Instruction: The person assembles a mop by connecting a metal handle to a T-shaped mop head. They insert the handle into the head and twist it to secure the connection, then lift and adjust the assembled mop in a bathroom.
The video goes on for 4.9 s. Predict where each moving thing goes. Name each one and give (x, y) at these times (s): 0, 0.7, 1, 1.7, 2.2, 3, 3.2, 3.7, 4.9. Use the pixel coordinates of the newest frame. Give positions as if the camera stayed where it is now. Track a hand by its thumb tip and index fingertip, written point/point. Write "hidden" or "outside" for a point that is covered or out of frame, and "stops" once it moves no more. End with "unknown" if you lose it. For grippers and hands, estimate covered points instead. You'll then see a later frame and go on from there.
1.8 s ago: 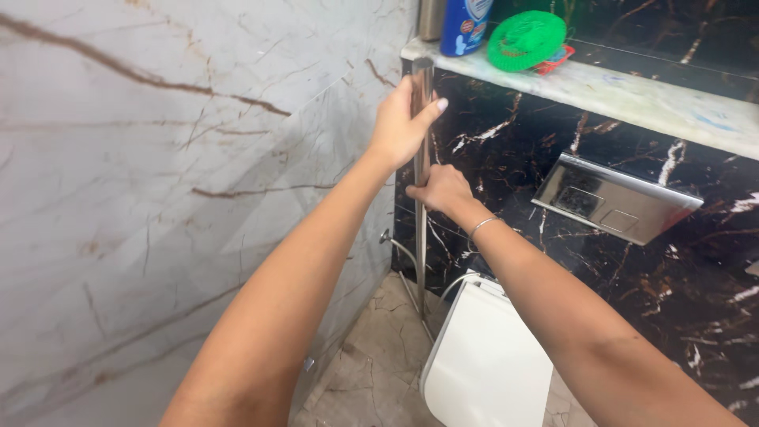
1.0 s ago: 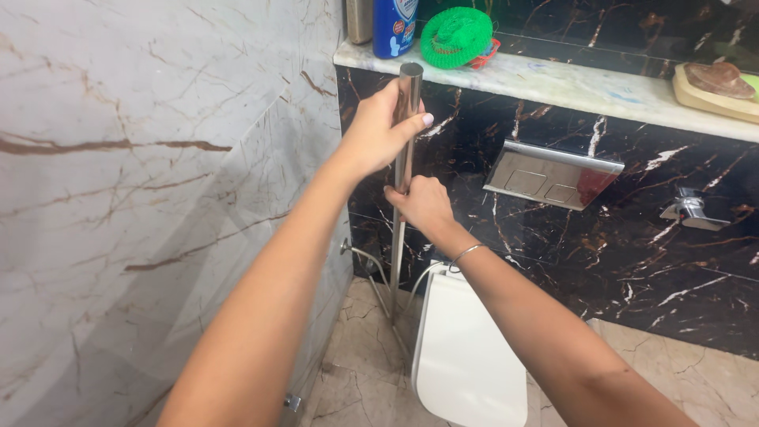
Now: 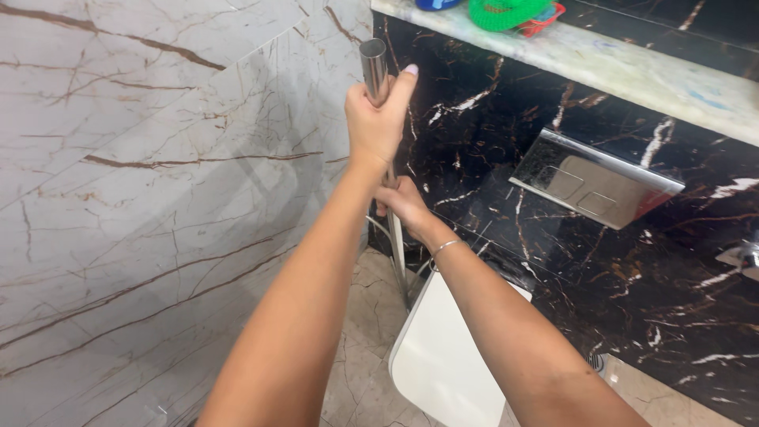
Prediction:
long-handled steel floor squeegee mop: (394, 223) (286, 216) (223, 231) (320, 220) (309, 188) (172, 295) (138, 318) (174, 342) (286, 284)
left hand: (412, 70)/(394, 112) (226, 120)/(234, 152) (153, 126)/(156, 160) (277, 82)/(282, 112) (296, 114)/(294, 135) (98, 245)/(106, 277) (53, 261)/(57, 300) (136, 257)/(116, 286) (266, 352)/(253, 344)
right hand: (367, 188)/(378, 204) (280, 226)/(305, 218) (219, 246)/(241, 246) (301, 185)/(313, 190) (298, 201)/(312, 202) (180, 311)/(194, 302) (153, 336)/(169, 330) (166, 344)/(194, 349) (230, 301)/(250, 346)

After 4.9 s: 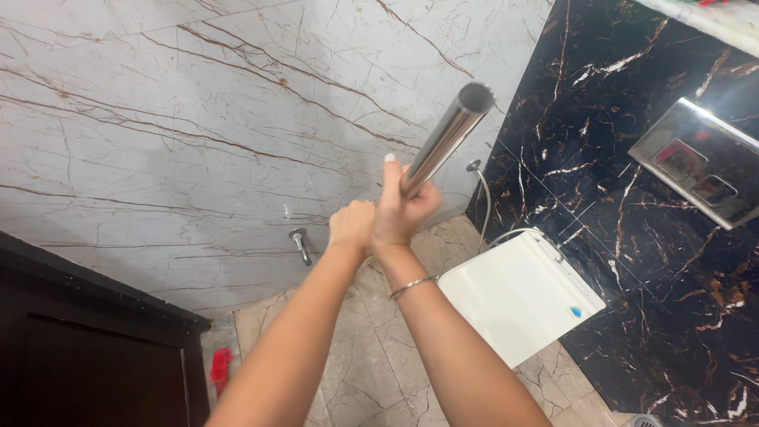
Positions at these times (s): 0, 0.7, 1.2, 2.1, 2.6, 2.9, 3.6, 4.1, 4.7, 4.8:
long-handled steel floor squeegee mop: (417, 176) (426, 219) (357, 259) (528, 337) (573, 355) (445, 300) (298, 300) (404, 349) outside outside
left hand: (381, 228)/(372, 221) (377, 240)/(370, 243) (356, 262)/(351, 255) (505, 341)/(499, 332) (546, 364)/(529, 347) (427, 312)/(418, 299) (306, 305)/(300, 299) (394, 348)/(387, 341) outside/(593, 412) outside/(600, 416)
right hand: (392, 160)/(395, 194) (391, 199)/(402, 227) (361, 238)/(361, 255) (594, 300)/(601, 337) (643, 318)/(662, 357) (480, 269)/(485, 296) (283, 279)/(280, 304) (430, 327)/(435, 369) outside outside

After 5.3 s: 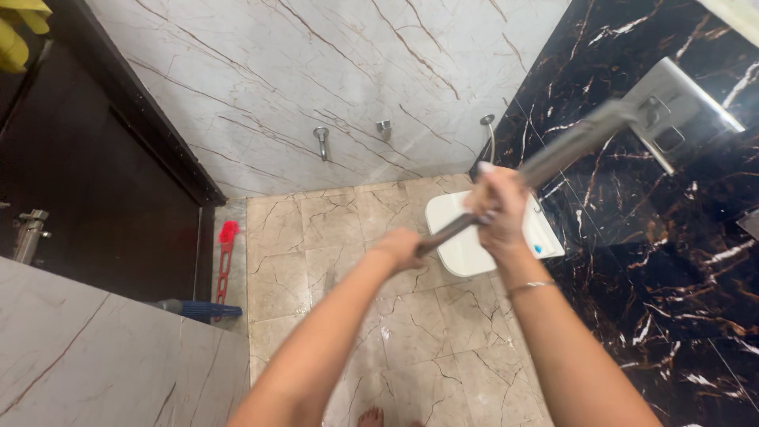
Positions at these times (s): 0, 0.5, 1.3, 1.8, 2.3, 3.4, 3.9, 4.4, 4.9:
long-handled steel floor squeegee mop: (439, 237) (300, 196) (379, 196) (507, 211) (574, 325) (520, 277) (690, 388) (574, 313) (365, 310)
left hand: (422, 268)/(418, 254) (292, 237)/(289, 228) (372, 220)/(363, 217) (495, 226)/(493, 224) (623, 341)/(621, 334) (485, 275)/(481, 277) (654, 384)/(645, 374) (528, 329)/(528, 311) (350, 321)/(332, 313)
right hand: (489, 169)/(495, 198) (300, 126)/(312, 153) (445, 109)/(450, 140) (630, 127)/(641, 154) outside (683, 280)/(662, 314) outside outside (433, 237)/(453, 267)

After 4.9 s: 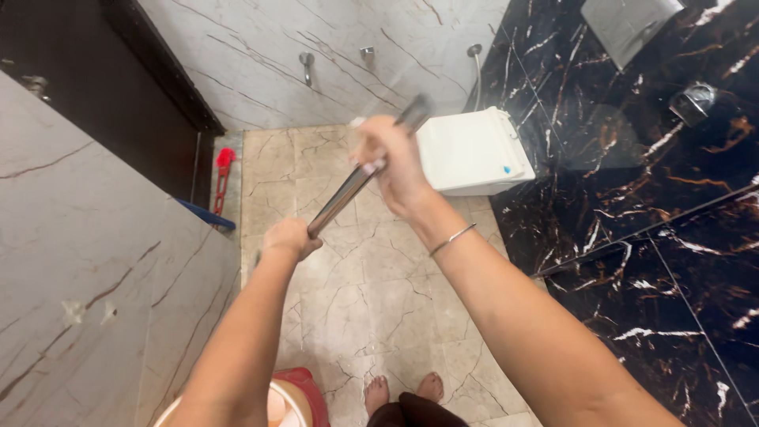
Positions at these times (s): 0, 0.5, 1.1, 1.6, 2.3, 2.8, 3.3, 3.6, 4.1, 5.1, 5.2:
long-handled steel floor squeegee mop: (325, 216) (375, 220) (578, 237) (643, 267) (520, 275) (477, 265) (526, 302) (594, 374) outside (461, 274) (465, 285)
left hand: (321, 242)/(305, 236) (371, 238)/(358, 233) (546, 248)/(541, 246) (604, 285)/(594, 274) (493, 262)/(490, 266) (458, 255)/(456, 257) (500, 290)/(496, 291) (548, 344)/(543, 340) (602, 416)/(594, 400) (435, 287)/(416, 284) (440, 289)/(425, 285)
right hand: (369, 116)/(389, 147) (453, 112)/(474, 149) outside outside (647, 329)/(639, 351) (582, 316)/(554, 332) (693, 382)/(657, 409) outside outside (574, 193)/(597, 229) (592, 200)/(618, 237)

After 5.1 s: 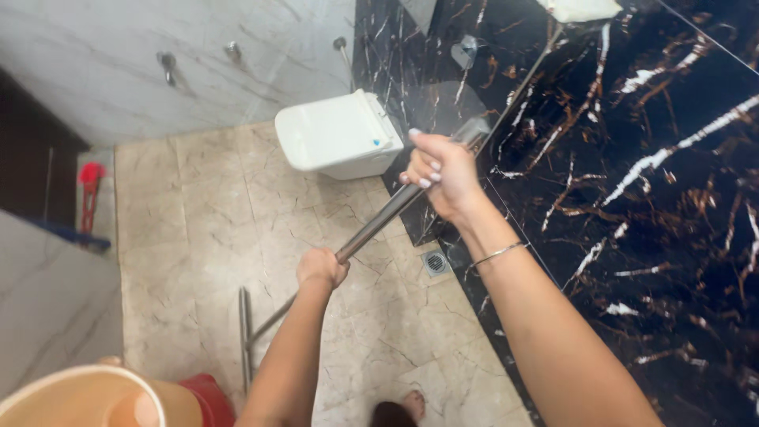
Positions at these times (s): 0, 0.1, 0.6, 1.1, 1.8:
long-handled steel floor squeegee mop: (356, 242) (365, 252) (527, 222) (514, 206) (350, 247)
left hand: (348, 263)/(331, 265) (354, 265)/(341, 265) (511, 238)/(500, 237) (502, 231)/(482, 227) (364, 269)/(338, 280)
right hand: (419, 136)/(444, 165) (439, 141)/(465, 170) (677, 87)/(716, 114) (649, 58)/(684, 94) (387, 105)/(422, 136)

